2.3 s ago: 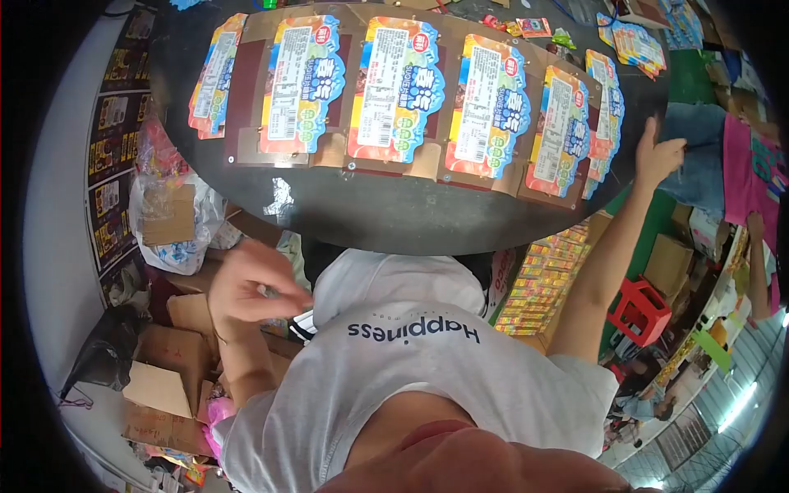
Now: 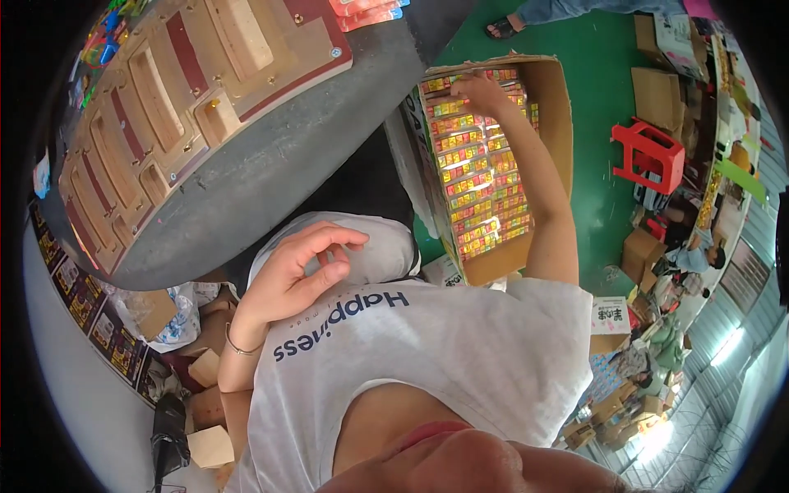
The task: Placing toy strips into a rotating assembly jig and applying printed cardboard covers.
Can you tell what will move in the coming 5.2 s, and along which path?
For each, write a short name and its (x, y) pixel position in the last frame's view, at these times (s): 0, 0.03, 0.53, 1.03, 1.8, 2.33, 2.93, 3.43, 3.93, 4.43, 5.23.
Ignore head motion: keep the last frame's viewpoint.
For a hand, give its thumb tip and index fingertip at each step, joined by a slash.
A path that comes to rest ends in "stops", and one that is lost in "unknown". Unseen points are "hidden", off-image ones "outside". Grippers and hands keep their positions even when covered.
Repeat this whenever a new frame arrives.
colorful candy strip: hidden hidden hidden hidden (164, 51) (86, 103) (86, 103) (86, 103) (86, 103) hidden hidden
colorful candy strip: hidden hidden hidden (282, 185) (136, 133) (177, 81) (176, 84) (176, 84) (176, 84) (176, 84) hidden
colorful candy strip: hidden hidden hidden hidden (133, 152) (115, 157) (136, 134) (132, 146) stops
colorful candy strip: hidden hidden hidden hidden (104, 176) (87, 190) (98, 181) (90, 208) stops
printed cardboard cover: hidden hidden hidden hidden hidden hidden hidden hidden outside (251, 9) (232, 19)
printed cardboard cover: hidden hidden hidden hidden hidden hidden hidden hidden (87, 217) (90, 207) (166, 90)
left hand: (349, 269)/(362, 244) (349, 268)/(362, 243) (338, 268)/(364, 228) (273, 175)/(287, 143) (114, 158)/(122, 126) (87, 182)/(94, 154) (85, 172)/(89, 182) (69, 228)/(64, 230) (84, 214)/(78, 216) unknown
right hand: (466, 107)/(455, 92) (466, 107)/(456, 94) (488, 102)/(479, 86) (335, 176)/(329, 124) (221, 23)/(241, 16) (166, 75)/(196, 51) (118, 145)/(136, 122) outside outside (283, 1)/outside (287, 56)/outside

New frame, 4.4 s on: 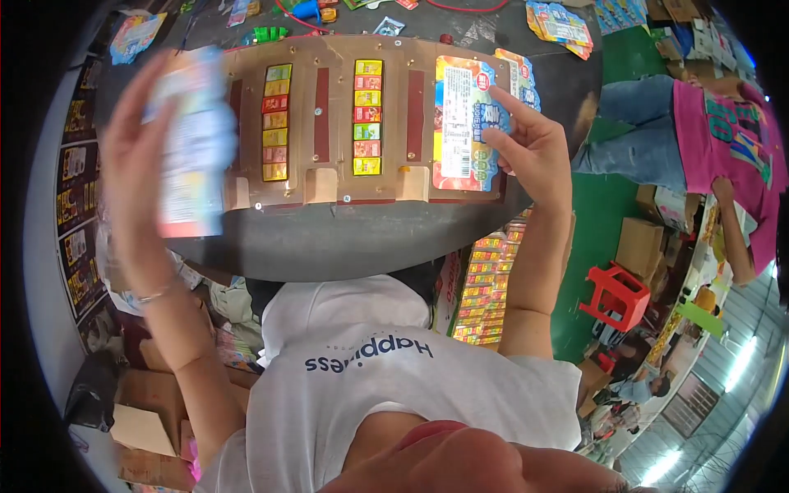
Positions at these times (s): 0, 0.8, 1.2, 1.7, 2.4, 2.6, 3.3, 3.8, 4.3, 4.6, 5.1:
round black turntable: (345, 74) (345, 74) (345, 74) (345, 74) (345, 74) (345, 74) (305, 73) (349, 66) (368, 137) (425, 147) (425, 147)
printed cardboard cover: (194, 142) (374, 122) (377, 116) (377, 116) (377, 116) (377, 116) (377, 116) hidden hidden hidden hidden
printed cardboard cover: hidden hidden (516, 104) (576, 110) (258, 130) (253, 128) (253, 128) hidden hidden hidden hidden
printed cardboard cover: hidden hidden (141, 115) (75, 158) (198, 143) (183, 145) (183, 145) hidden hidden hidden hidden
left hand: (173, 95)/(166, 55) (367, 177)/(380, 89) (145, 120)/(134, 114) (71, 160)/(65, 137) (213, 178)/(194, 100) (205, 267)/(178, 199) (156, 236)/(182, 214) (123, 194)/(139, 182) (92, 155)/(93, 149) (360, 327)/(360, 311) (446, 316)/(438, 301)
right hand: (485, 133)/(489, 93) (468, 172)/(495, 109) (513, 116)/(536, 94) (587, 133)/(607, 119) (291, 160)/(305, 81) (490, 79)/(587, 75) (482, 193)/(473, 177) (551, 183)/(535, 169) (482, 225)/(476, 211) (526, 238)/(530, 223) (517, 235)/(516, 218)

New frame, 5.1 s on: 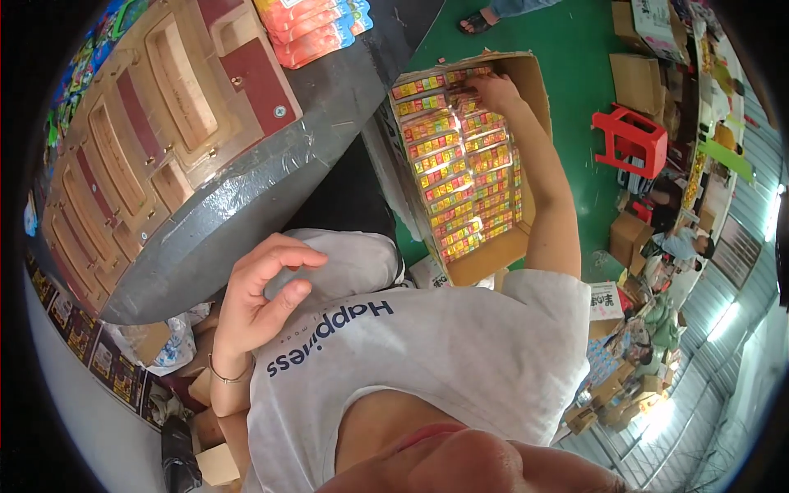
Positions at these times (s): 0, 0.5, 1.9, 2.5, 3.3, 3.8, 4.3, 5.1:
colorful candy strip: hidden hidden (173, 80) (138, 96) stops
colorful candy strip: hidden (505, 108) (73, 250) (108, 166) (75, 191) (55, 210) stops
colorful candy strip: hidden hidden (121, 203) (119, 190) (82, 234) (123, 144) (113, 174) (105, 192)
colorful candy strip: hidden hidden (66, 246) (67, 249) (64, 270) (72, 239) (67, 246) (67, 266)
left hand: (313, 287)/(315, 261) (339, 288)/(363, 246) (88, 246)/(86, 207) (89, 256)/(82, 220) (50, 267)/(58, 228) (61, 242)/(52, 233) (69, 257)/(65, 265) (57, 267)/(49, 269)
right hand: (481, 106)/(472, 87) (503, 120)/(489, 98) (197, 50)/(225, 35) (124, 142)/(147, 119) (83, 284)/(97, 266) (86, 191)/(102, 179) (93, 212)/(104, 191) outside

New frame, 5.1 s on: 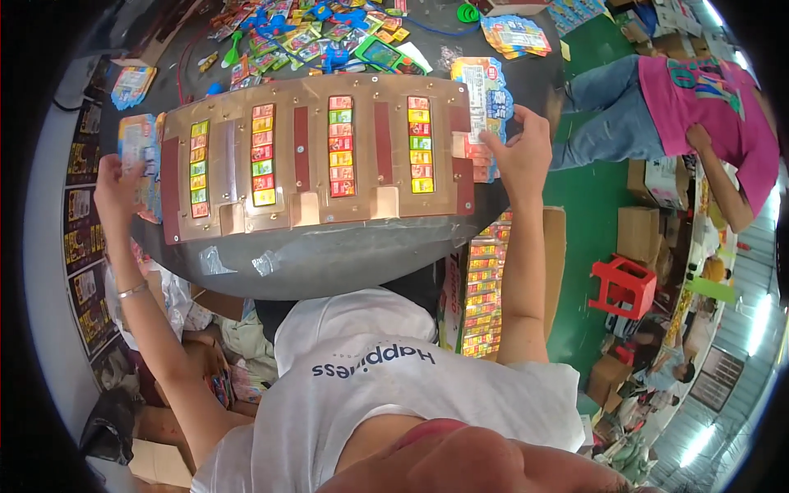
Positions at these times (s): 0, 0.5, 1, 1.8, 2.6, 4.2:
round black turntable: (327, 86) (327, 86) (327, 86) (327, 86) (327, 86) (315, 123)
printed cardboard cover: (483, 108) (434, 143) (428, 148) (426, 144) (426, 144) hidden
printed cardboard cover: (139, 160) (349, 142) (353, 148) (369, 141) (369, 141) hidden
printed cardboard cover: hidden hidden hidden (527, 107) (264, 155) hidden
printed cardboard cover: hidden hidden hidden (119, 174) (204, 168) hidden
left hand: (138, 158)/(127, 151) (351, 149)/(332, 94) (347, 187)/(340, 111) (116, 162)/(104, 136) (217, 204)/(181, 133) (96, 177)/(112, 178)
right hand: (492, 133)/(519, 113) (459, 157)/(461, 127) (443, 176)/(459, 129) (554, 126)/(566, 111) (307, 167)/(324, 78) (489, 217)/(486, 208)

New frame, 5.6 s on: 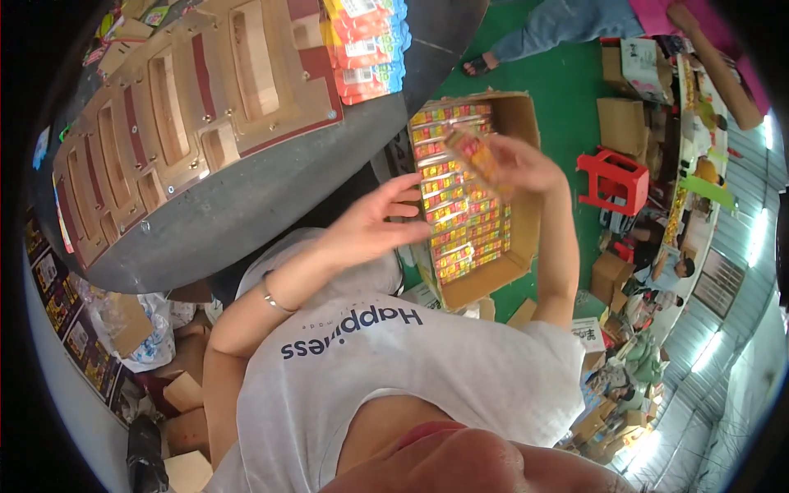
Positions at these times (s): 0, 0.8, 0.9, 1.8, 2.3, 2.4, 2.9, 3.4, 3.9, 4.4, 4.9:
colorful candy strip: (478, 160) (127, 260) (129, 262) (261, 242) (268, 254) (275, 254) (271, 263) (274, 253) (188, 237) (146, 181) (239, 58)
colorful candy strip: hidden hidden hidden hidden hidden hidden hidden hidden hidden (131, 199) (127, 169)
colorful candy strip: hidden hidden hidden hidden hidden hidden hidden hidden hidden (132, 198) (126, 182)
left hand: (426, 233)/(425, 186) (129, 258)/(125, 203) (135, 263)/(125, 206) (274, 241)/(290, 189) (285, 264)/(294, 201) (289, 264)/(300, 202) (281, 283)/(289, 208) (285, 267)/(290, 201) (212, 231)/(221, 179) (158, 179)/(158, 147) (137, 178)/(147, 138)
right hand: (486, 179)/(470, 152) (619, 35)/(632, 46) (607, 29)/(621, 39) (624, 217)/(629, 215) (601, 262)/(606, 258) (595, 271)/(600, 266) (563, 291)/(568, 286) (551, 300)/(556, 294) (545, 216)/(550, 206) (176, 151)/(181, 138) (268, 43)/(286, 39)

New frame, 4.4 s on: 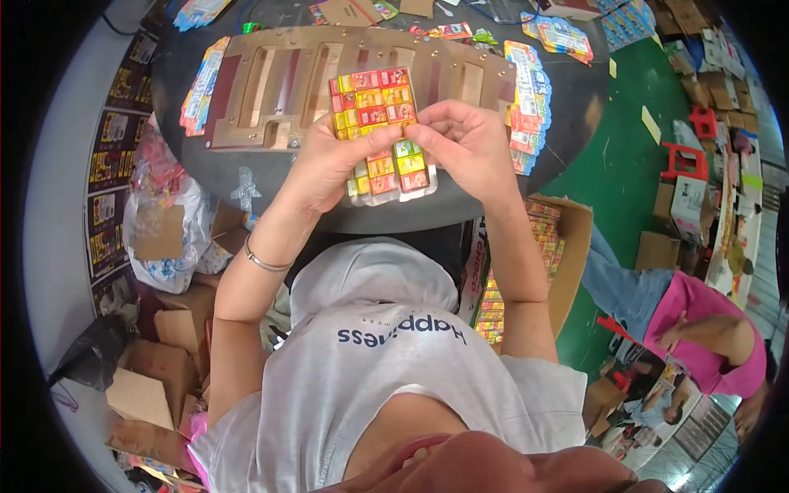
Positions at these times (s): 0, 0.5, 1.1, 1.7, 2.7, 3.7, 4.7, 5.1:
colorful candy strip: (406, 131) (472, 103) (456, 87) stops
colorful candy strip: (375, 131) (381, 111) (334, 140) (399, 142) (400, 86) (389, 76) stops
colorful candy strip: (349, 129) (347, 121) (298, 158) (353, 161) (309, 139) (338, 85) (311, 94) (311, 94)
colorful candy strip: hidden (330, 124) (331, 143) (332, 162) (287, 150) (271, 84) (243, 99) (243, 99)
left hand: (395, 135)/(393, 114) (376, 121)/(384, 101) (321, 153)/(330, 115) (384, 172)/(388, 132) (293, 145)/(307, 111) (264, 56)/(269, 57) (191, 93)/(177, 85) (195, 84)/(179, 77)
right hand: (412, 128)/(412, 123) (477, 102)/(484, 104) (692, 244)/(672, 142) (492, 238)/(485, 194) (414, 90)/(420, 94) (342, 89)/(365, 93) (551, 115)/(563, 107) (529, 112)/(564, 95)

